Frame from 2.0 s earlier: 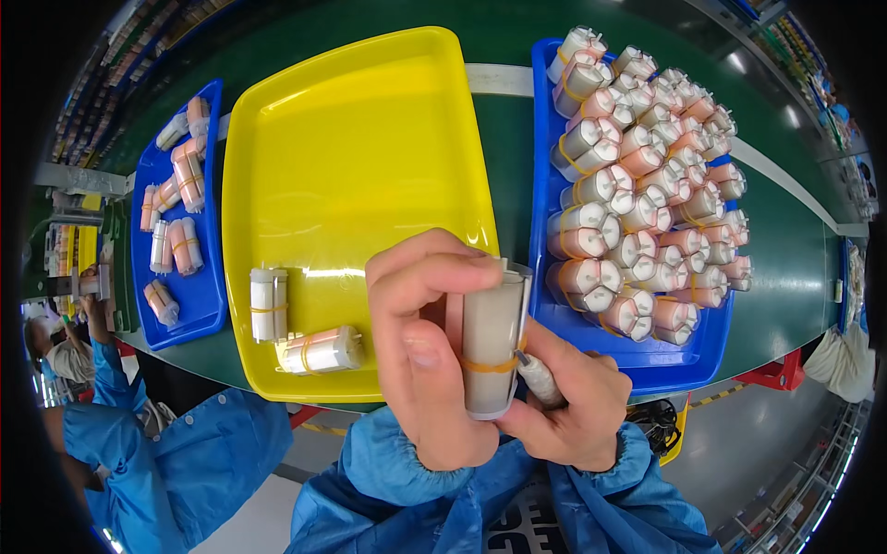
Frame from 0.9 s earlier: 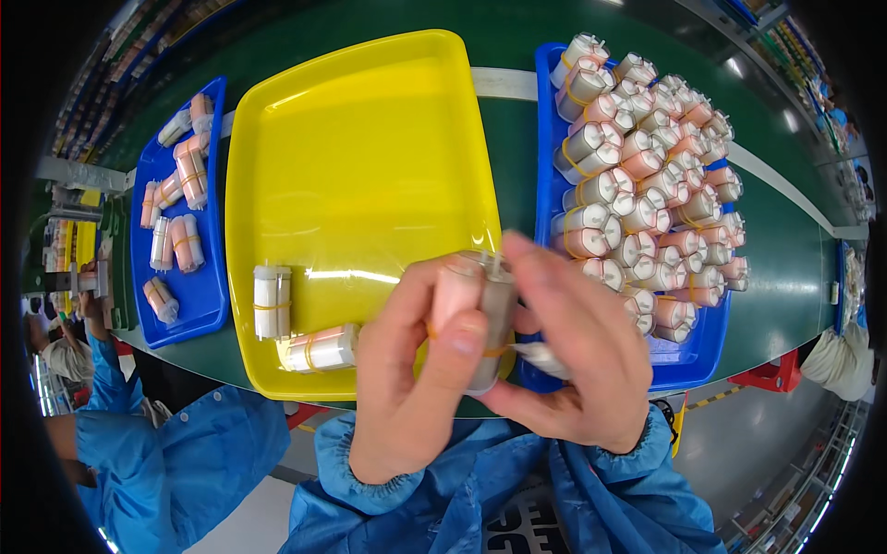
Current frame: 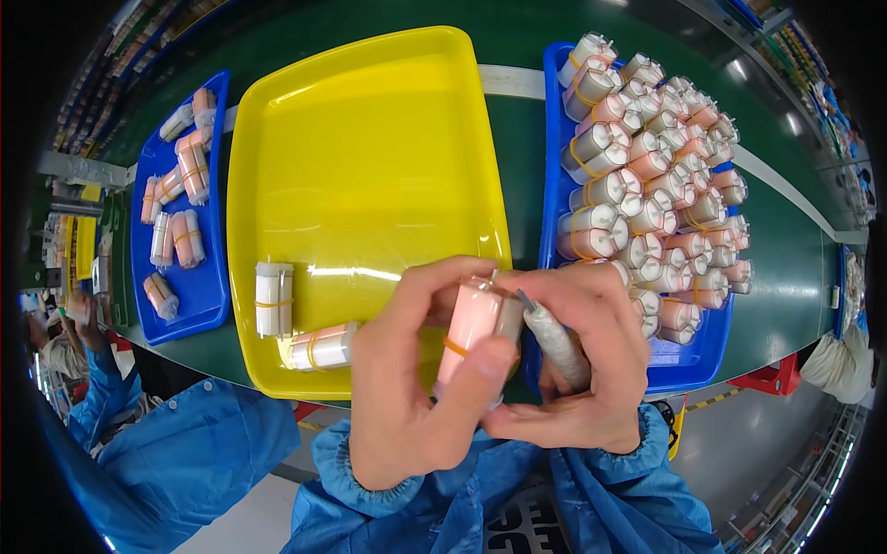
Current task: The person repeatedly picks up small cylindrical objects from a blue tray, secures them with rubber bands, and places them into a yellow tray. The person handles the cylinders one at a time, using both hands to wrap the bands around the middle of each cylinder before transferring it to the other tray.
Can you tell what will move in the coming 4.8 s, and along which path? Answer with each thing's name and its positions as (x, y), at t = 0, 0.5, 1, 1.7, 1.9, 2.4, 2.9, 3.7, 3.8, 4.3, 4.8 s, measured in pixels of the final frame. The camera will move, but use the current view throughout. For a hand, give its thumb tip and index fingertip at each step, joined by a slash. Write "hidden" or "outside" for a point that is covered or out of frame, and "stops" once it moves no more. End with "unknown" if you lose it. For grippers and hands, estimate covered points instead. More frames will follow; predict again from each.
rubber-banded bundle of pink, white and grey cylinders: (480, 337) (435, 287) (426, 291) (486, 298) (489, 299) (485, 323) (444, 309) (475, 322) (478, 328) (476, 346) (502, 363)
tape-wrapped pointed hand tool: (554, 341) (571, 361) (565, 370) (534, 308) (543, 305) (540, 328) (567, 360) (532, 325) (537, 333) (536, 352) (553, 387)
left hand: (512, 346)/(478, 270) (418, 286)/(459, 228) (355, 248)/(457, 231) (443, 303)/(490, 227) (454, 298)/(494, 229) (517, 327)/(495, 236) (396, 298)/(469, 224) (458, 312)/(465, 229) (481, 332)/(470, 228) (464, 332)/(486, 238) (500, 342)/(522, 266)
right hand: (488, 389)/(514, 283) (473, 433)/(536, 277) (500, 397)/(531, 312) (488, 355)/(507, 255) (489, 352)/(518, 252) (487, 372)/(532, 271) (468, 431)/(545, 263) (475, 376)/(501, 261) (474, 381)/(504, 267) (477, 385)/(508, 286) (490, 406)/(536, 309)

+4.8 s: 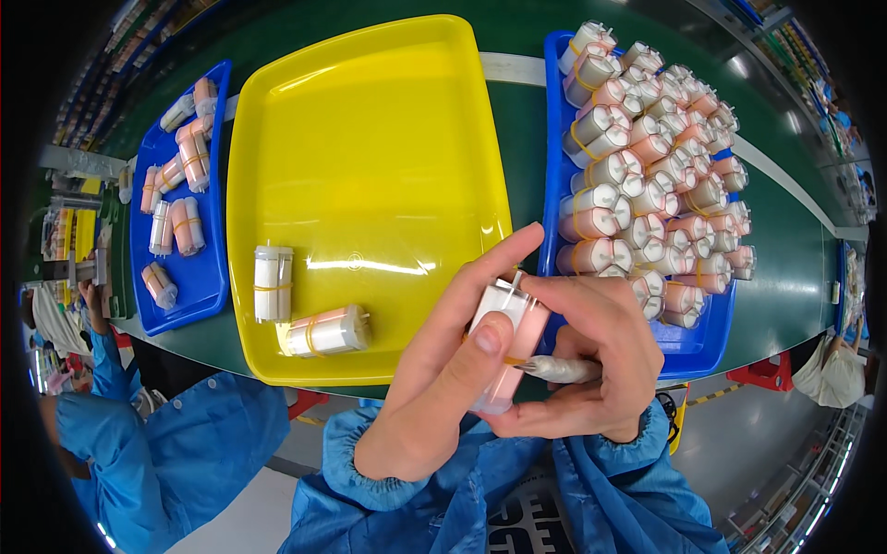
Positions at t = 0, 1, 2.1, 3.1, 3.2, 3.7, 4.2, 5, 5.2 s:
rubber-banded bundle of pink, white and grey cylinders: (504, 343) (739, 341) (766, 348) (492, 452) (474, 422) (614, 416) (655, 457) (701, 382) (717, 377)
rubber-banded bundle of pink, white and grey cylinders: (326, 331) (326, 331) (472, 234) (484, 234) stops
rubber-banded bundle of pink, white and grey cylinders: (679, 305) (679, 305) (679, 305) (679, 305) (679, 305) (743, 344) (715, 426) (671, 289) (671, 289)
tape-wrapped pointed hand tool: (557, 368) (758, 364) hidden (624, 400) (708, 372) hidden hidden (674, 466) (715, 415)
left hand: (502, 317)/(523, 246) (340, 386)/(320, 314) (471, 274)/(465, 213) (557, 509)/(505, 393) (567, 437)/(476, 368) (619, 388)/(653, 342) (646, 439)/(689, 384) (630, 461)/(670, 444) (613, 478)/(672, 440)
right hand: (492, 391)/(539, 286) (714, 381)/(751, 330) (794, 343)/(752, 320) (573, 425)/(601, 353) (675, 355)/(691, 355) (771, 333)/(716, 301) (730, 444)/(679, 365) (620, 454)/(663, 409) (654, 413)/(706, 359)

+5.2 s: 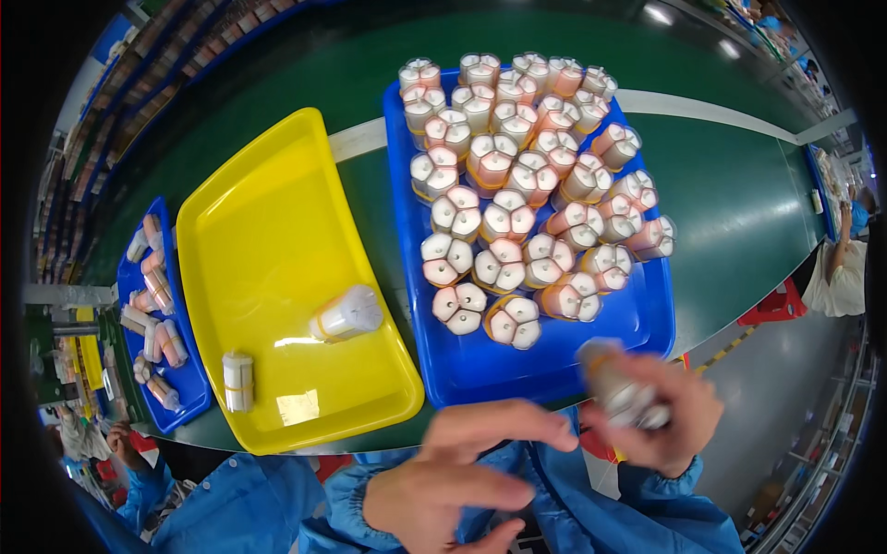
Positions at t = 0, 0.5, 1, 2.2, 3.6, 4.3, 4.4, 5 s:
rubber-banded bundle of pink, white and grey cylinders: (619, 386) (632, 264) stops
rubber-banded bundle of pink, white and grey cylinders: (346, 314) (351, 310) (339, 328) (296, 303) stops
rubber-banded bundle of pink, white and grey cylinders: (570, 298) (570, 298) (570, 298) (570, 298) (570, 298) (569, 312) (568, 313) (655, 355)
rubber-banded bundle of pink, white and grey cylinders: (513, 321) (513, 321) (513, 321) (513, 321) (513, 321) (513, 321) (513, 321) (455, 394)
rubber-banded bundle of pink, white and grey cylinders: (459, 306) (459, 306) (456, 310) (456, 402) (491, 427) (513, 310) stops
tape-wrapped pointed hand tool: (651, 415) (704, 314) (501, 328) (544, 385) (594, 422) (603, 371) (602, 375) hidden
left hand: (518, 500)/(519, 474) (371, 332)/(348, 289) (372, 343)/(321, 288) (437, 381)/(443, 344) (482, 417)/(476, 366) (497, 354)/(457, 303) (505, 375)/(488, 326) (465, 438)/(458, 305)
right hand: (583, 424)/(622, 362) (664, 304)/(683, 265) (479, 345)/(484, 284) (487, 419)/(461, 372) (509, 450)/(508, 383) (572, 351)/(578, 313) (570, 359)/(573, 323) (695, 320)/(618, 328)

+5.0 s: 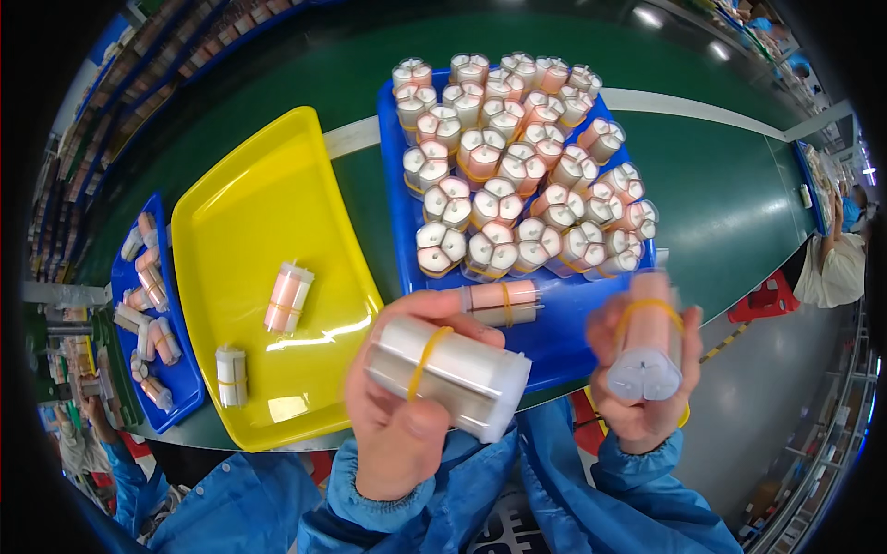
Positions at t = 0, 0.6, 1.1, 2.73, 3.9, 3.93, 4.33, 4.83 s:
rubber-banded bundle of pink, white and grey cylinders: (646, 339) (641, 350) (615, 307) stops
rubber-banded bundle of pink, white and grey cylinders: (446, 375) (499, 396) (570, 352) (558, 338) (566, 351) stops
tape-wrapped pointed hand tool: hidden hidden (657, 329) (619, 357) (619, 313) (609, 313) (568, 301) (550, 308)
left hand: (457, 417)/(447, 290) (510, 449)/(523, 331) (560, 376)/(567, 308) (558, 403)/(570, 360) (559, 380)/(554, 322) (557, 377)/(553, 322) (549, 371)/(558, 323) (549, 372)/(550, 328)
right hand: (685, 303)/(608, 314) (691, 343)/(619, 317) (610, 343)/(642, 286) (585, 358)/(580, 322) (592, 342)/(599, 298) (589, 344)/(594, 300) (583, 339)/(577, 291) (590, 334)/(588, 295)

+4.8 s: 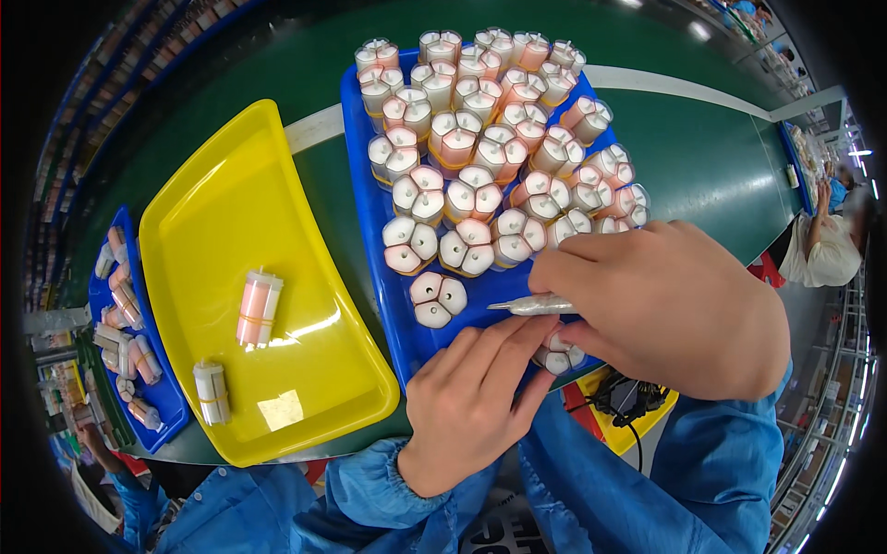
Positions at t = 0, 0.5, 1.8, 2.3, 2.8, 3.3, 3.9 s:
rubber-banded bundle of pink, white and grey cylinders: (258, 307) (258, 307) (258, 307) (258, 307) (258, 307) (258, 307) (296, 336)
rubber-banded bundle of pink, white and grey cylinders: (609, 295) (609, 295) (609, 295) (609, 295) (613, 301) (540, 272) (543, 276)
rubber-banded bundle of pink, white and grey cylinders: (559, 349) (557, 347) (553, 348) (557, 355) (499, 317) (491, 297) (491, 297)
tape-wrapped pointed hand tool: (538, 305) (529, 309) (531, 313) (660, 247) (655, 296) (571, 283) (452, 431)
left hand: (538, 368)/(538, 324) (538, 369)/(534, 326) (529, 369)/(531, 325) (531, 370)/(543, 324) (496, 336)/(472, 287) (449, 367)/(292, 326) (336, 350)/(272, 308)
right hand: (582, 331)/(579, 291) (569, 334)/(572, 294) (591, 339)/(579, 295) (663, 308)/(660, 231) (637, 341)/(649, 281) (552, 314)/(568, 245) (415, 443)/(383, 367)

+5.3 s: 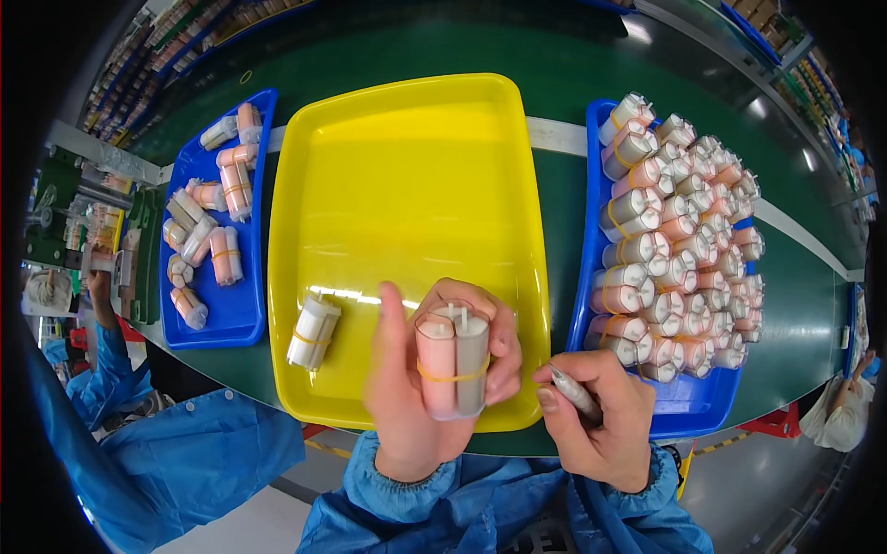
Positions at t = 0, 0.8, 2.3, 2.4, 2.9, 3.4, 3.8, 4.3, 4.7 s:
rubber-banded bundle of pink, white and grey cylinders: (452, 364) (481, 398) (535, 413) (528, 419) (552, 484) (688, 395) (676, 392) stops
rubber-banded bundle of white and grey cylinders: (313, 331) (313, 331) (466, 299) (471, 303) (470, 308) (470, 316) (479, 321) (522, 353) (503, 361)
tape-wrapped pointed hand tool: (575, 395) (562, 411) hidden hidden hidden (711, 403) (694, 407) (690, 401) (625, 471)
left hand: (362, 283)/(481, 306) (434, 302)/(555, 360) (477, 321)/(455, 257) (490, 323)/(460, 267) (469, 339)/(453, 290) (474, 338)/(465, 288) (481, 345)/(469, 293) (491, 384)/(499, 282) (443, 363)/(522, 290)
right hand: (535, 397)/(549, 372) (497, 439)/(522, 379) (546, 331)/(463, 416) (546, 344)/(459, 428) (572, 431)/(521, 492) (665, 421)/(705, 378) (647, 413)/(689, 382) (640, 397)/(698, 389) (581, 470)/(608, 447)

